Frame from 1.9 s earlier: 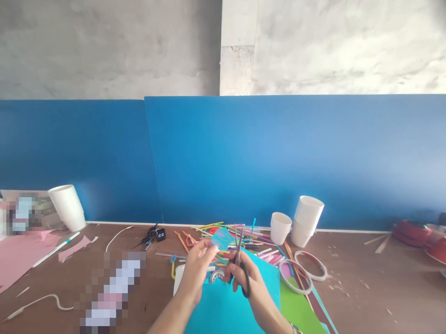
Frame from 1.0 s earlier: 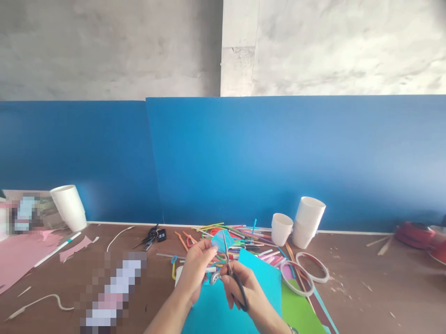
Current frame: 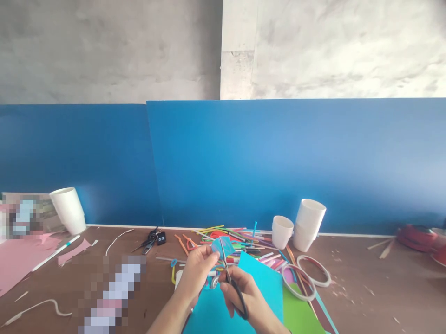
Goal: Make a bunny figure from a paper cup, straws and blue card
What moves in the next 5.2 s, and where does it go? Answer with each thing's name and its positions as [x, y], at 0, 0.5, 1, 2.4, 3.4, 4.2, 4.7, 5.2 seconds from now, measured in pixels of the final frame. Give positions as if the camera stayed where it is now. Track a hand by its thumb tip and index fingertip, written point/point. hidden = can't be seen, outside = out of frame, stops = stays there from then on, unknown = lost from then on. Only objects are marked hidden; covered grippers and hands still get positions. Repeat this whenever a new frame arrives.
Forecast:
black-handled scissors: [231, 278] [230, 278] [231, 278] [231, 279] [230, 281] [231, 288] [241, 264] [252, 256]
small blue card piece: [222, 247] [223, 248] [224, 249] [225, 256] [223, 266] [218, 276] [222, 266] [233, 265]
left hand: [222, 250]/[219, 260] [223, 251]/[220, 262] [225, 253]/[222, 263] [219, 253]/[218, 265] [220, 263]/[218, 271] [213, 278]/[216, 285] [217, 261]/[218, 264] [223, 263]/[220, 260]
right hand: [219, 281]/[221, 285] [219, 281]/[222, 288] [217, 281]/[221, 286] [218, 281]/[219, 283] [221, 287]/[223, 293] [227, 302]/[216, 285] [231, 266]/[230, 266] [241, 262]/[242, 253]

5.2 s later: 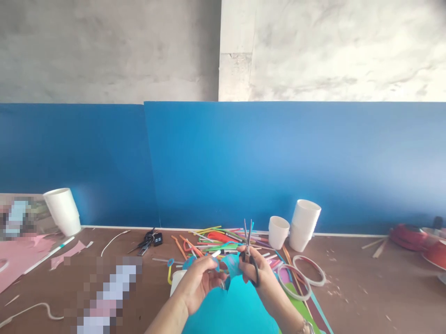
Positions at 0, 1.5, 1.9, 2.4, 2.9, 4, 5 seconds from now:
black-handled scissors: [249, 256] [228, 276] stops
small blue card piece: [229, 265] [218, 247] [218, 247] [218, 248] [217, 247] [216, 248] [217, 251]
left hand: [220, 264]/[217, 261] [222, 254]/[221, 265] [223, 255]/[222, 264] [223, 254]/[221, 267] [219, 253]/[216, 266] [222, 257]/[220, 266] [223, 260]/[222, 265]
right hand: [238, 262]/[238, 253] [218, 276]/[217, 276] [219, 276]/[217, 279] stops

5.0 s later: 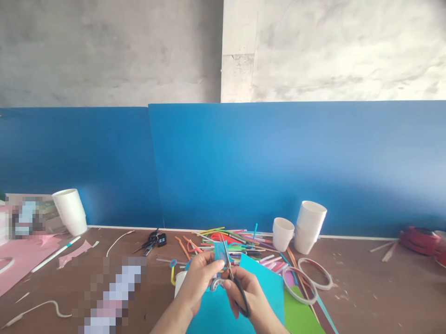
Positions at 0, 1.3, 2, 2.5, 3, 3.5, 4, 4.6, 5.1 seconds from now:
small blue card piece: [220, 252] [218, 259] [218, 262] [216, 253] [211, 249] [211, 251] [211, 254] stops
left hand: [227, 262]/[226, 267] [223, 269]/[222, 269] [223, 274]/[222, 277] [216, 256]/[211, 261] [220, 249]/[222, 251] [221, 254]/[223, 256] [221, 258]/[221, 261] [224, 256]/[226, 256] [224, 257]/[226, 257]
right hand: [222, 279]/[222, 283] [222, 282]/[222, 283] [222, 285]/[222, 287] [225, 277]/[224, 259] [222, 282]/[220, 260] [222, 284]/[218, 264] [225, 289]/[220, 270] [224, 285]/[218, 273] [225, 285]/[221, 277]

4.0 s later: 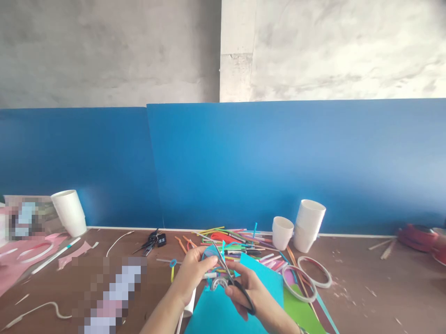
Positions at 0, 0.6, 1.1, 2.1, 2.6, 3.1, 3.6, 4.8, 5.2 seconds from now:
small blue card piece: [211, 253] [213, 253] [214, 253] [214, 251] [214, 253] [214, 254] [215, 252] [217, 262] [220, 264]
left hand: [220, 257]/[221, 260] [224, 256]/[226, 255] [224, 256]/[226, 256] [223, 253]/[224, 255] [223, 257]/[223, 263] [224, 261]/[225, 264] [217, 252]/[215, 258] [219, 256]/[211, 263] [221, 259]/[217, 264]
right hand: [225, 288]/[220, 269] [224, 284]/[218, 272] [224, 283]/[221, 276] [222, 283]/[223, 285] [222, 286]/[223, 287] [222, 291]/[225, 290] [222, 285]/[226, 287] [225, 284]/[232, 277] [229, 283]/[231, 277]

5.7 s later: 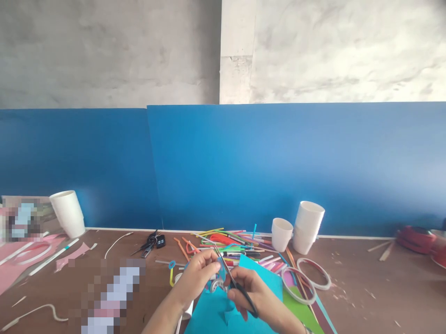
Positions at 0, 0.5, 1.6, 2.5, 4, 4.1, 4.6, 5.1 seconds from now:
black-handled scissors: [234, 284] [234, 284] [251, 298] [254, 315] stops
small blue card piece: [220, 268] [220, 270] [226, 262] hidden [244, 217] [246, 219] [261, 241] [264, 247]
paper cup figure with straws and blue face: [183, 295] [183, 295] [183, 295] [183, 295] [222, 252] [223, 253] [228, 255] [229, 257]
right hand: [223, 292]/[226, 287] [223, 292]/[227, 291] [257, 306]/[252, 286] [232, 291]/[235, 285] [219, 290]/[225, 303] [220, 285]/[224, 298] [225, 281]/[227, 294] [227, 281]/[228, 292]

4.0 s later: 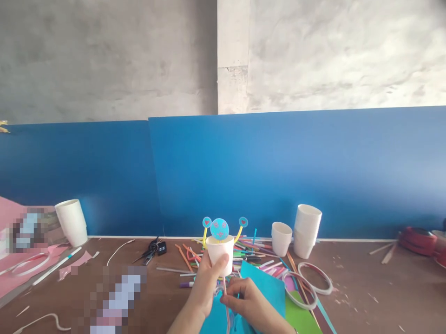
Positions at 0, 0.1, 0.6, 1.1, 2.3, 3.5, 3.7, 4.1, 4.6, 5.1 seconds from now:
small blue card piece: [243, 222] [245, 224] [260, 246] [263, 251] [266, 250] [251, 224] [259, 229] [266, 273] [257, 253] [249, 237]
paper cup figure with straws and blue face: [220, 255] [221, 256] [227, 259] [228, 260] [229, 261] [236, 261] [237, 259] [226, 266] [233, 272] [232, 272]
left hand: [228, 254]/[226, 243] [229, 255]/[228, 245] [232, 258]/[230, 249] [234, 258]/[232, 249] [211, 243]/[219, 235] [223, 254]/[228, 248] [232, 261]/[223, 237] [231, 265]/[227, 245] [244, 282]/[244, 260] [248, 280]/[246, 259]
right hand: [220, 296]/[226, 309] [221, 291]/[225, 304] [225, 287]/[228, 300] [228, 286]/[229, 298] [224, 290]/[233, 301] [233, 274]/[231, 262] [232, 273]/[231, 261] [268, 247]/[264, 253] [244, 272]/[233, 256] [240, 272]/[233, 267]

